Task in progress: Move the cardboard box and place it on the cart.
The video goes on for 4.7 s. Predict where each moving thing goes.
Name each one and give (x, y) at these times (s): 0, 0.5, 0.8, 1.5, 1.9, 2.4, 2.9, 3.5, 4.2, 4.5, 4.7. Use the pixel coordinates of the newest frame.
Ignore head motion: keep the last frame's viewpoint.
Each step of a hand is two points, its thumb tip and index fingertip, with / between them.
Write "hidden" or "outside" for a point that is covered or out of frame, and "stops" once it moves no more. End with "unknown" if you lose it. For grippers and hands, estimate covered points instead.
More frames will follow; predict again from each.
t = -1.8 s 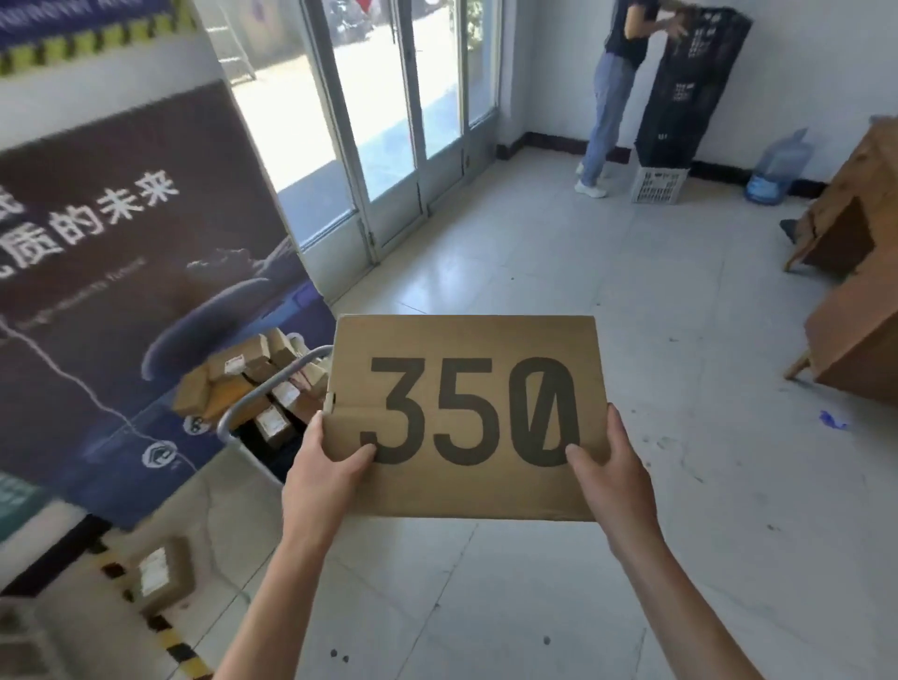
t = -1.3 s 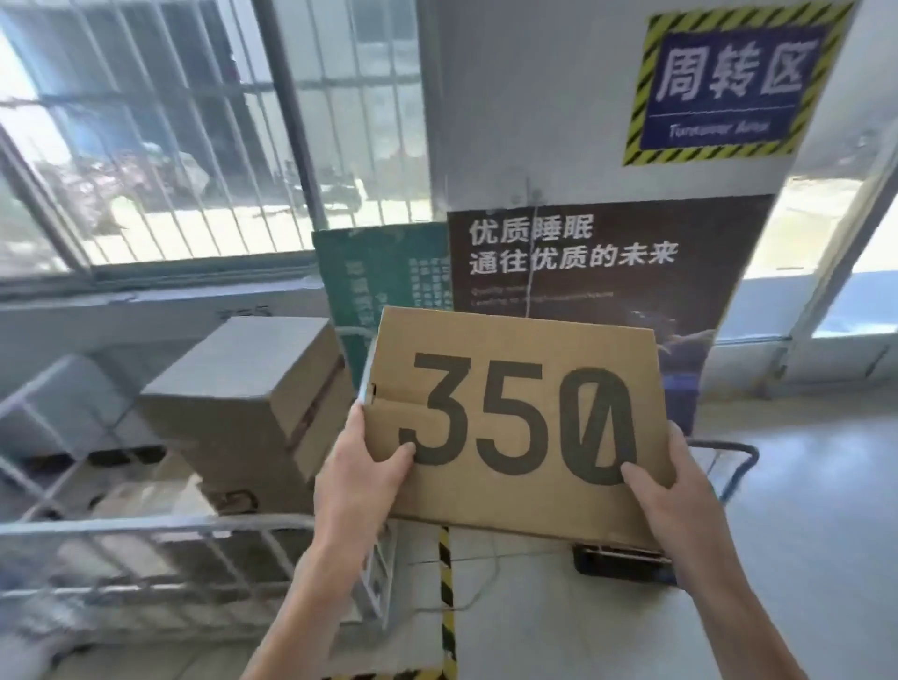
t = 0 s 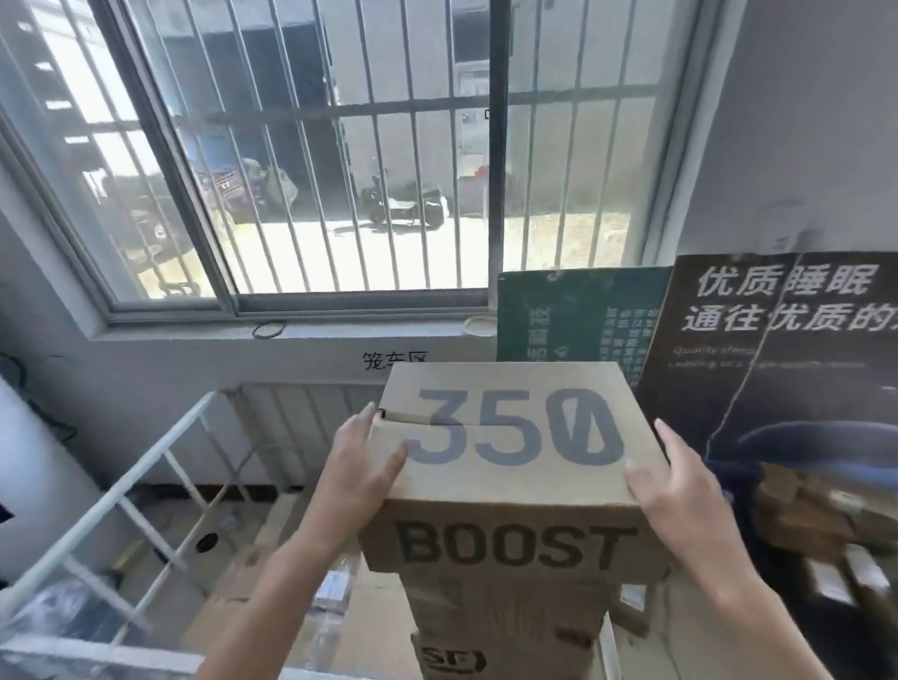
350 Boost shoebox: (508, 456) (480, 456) (318, 392) (242, 547) (276, 628) (280, 620) stops
cardboard box with round logo: (505, 606) (505, 606) (505, 606) (505, 606) (505, 606) (505, 606) (505, 606) (505, 606) (505, 606) (505, 606) (507, 489)
small taped cardboard box with white label: (326, 586) (326, 586) (326, 586) (326, 586) (326, 586) (326, 586) (320, 581) (306, 578) stops
left hand: (403, 442)/(371, 400) (383, 439)/(393, 431) (221, 412)/(237, 401) (189, 555)/(187, 549) (229, 642)/(221, 637) (245, 571)/(247, 564) (288, 563)/(291, 552) (284, 558)/(280, 563) (347, 497)/(357, 495) (404, 440)/(412, 428) (437, 478)/(439, 457)
right hand: (630, 464)/(651, 419) (592, 447)/(609, 447) (403, 411)/(430, 392) (275, 572)/(307, 568) (303, 643)/(334, 653) (316, 574)/(331, 563) (335, 574)/(355, 559) (333, 568)/(339, 576) (321, 469)/(336, 445) (476, 415)/(507, 393) (549, 491)/(595, 495)

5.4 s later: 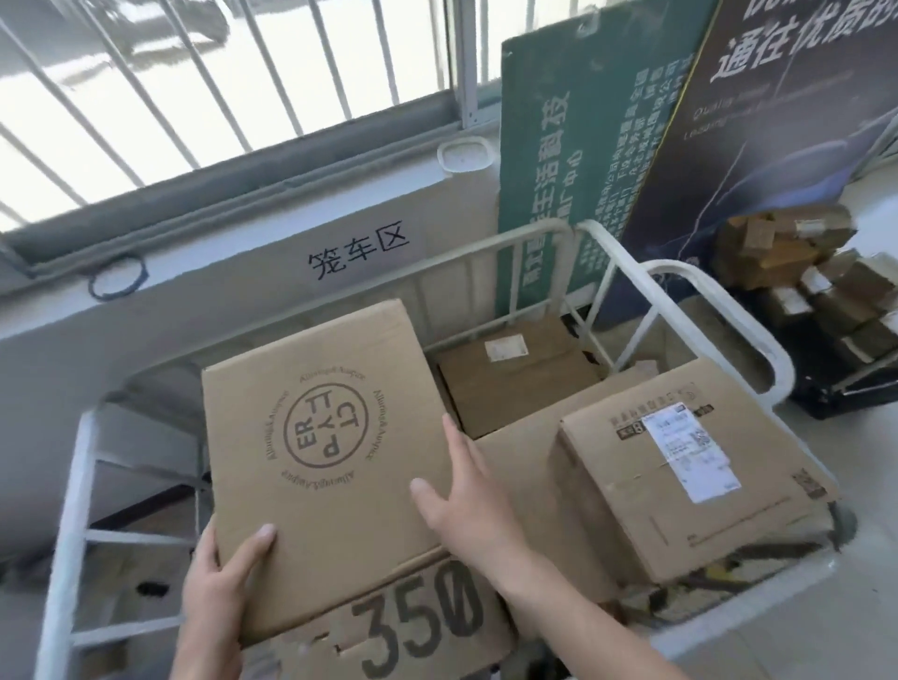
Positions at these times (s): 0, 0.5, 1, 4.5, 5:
cardboard box with round logo: (330, 463) (385, 466) (397, 488) (379, 450) (375, 448)
left hand: (272, 530)/(251, 503) (325, 483)/(310, 468) (342, 517)/(322, 503) unknown
right hand: (411, 475)/(443, 405) (392, 471)/(417, 445) (410, 493)/(427, 458) unknown

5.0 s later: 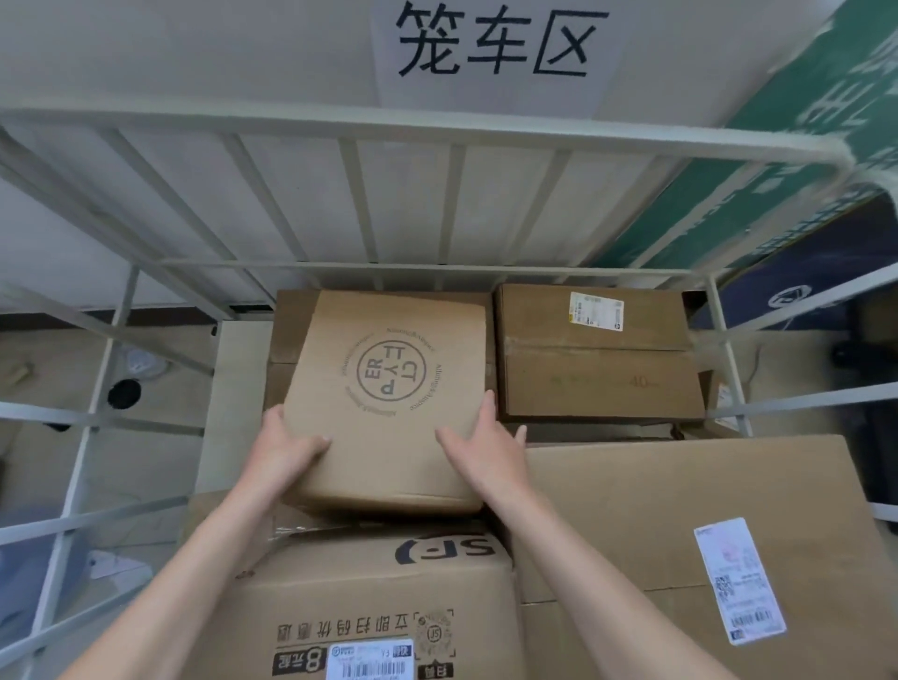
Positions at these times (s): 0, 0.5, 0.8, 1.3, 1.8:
cardboard box with round logo: (389, 400) (413, 375) (412, 377) (370, 403) (389, 410)
left hand: (330, 436)/(291, 409) (366, 324)/(363, 288) (366, 331)/(358, 288) (316, 362)/(263, 329) (325, 379)/(267, 349)
right hand: (444, 421)/(496, 387) (428, 434)/(436, 389) (485, 405)/(524, 368) (448, 435)/(471, 442) (475, 411)/(499, 355)

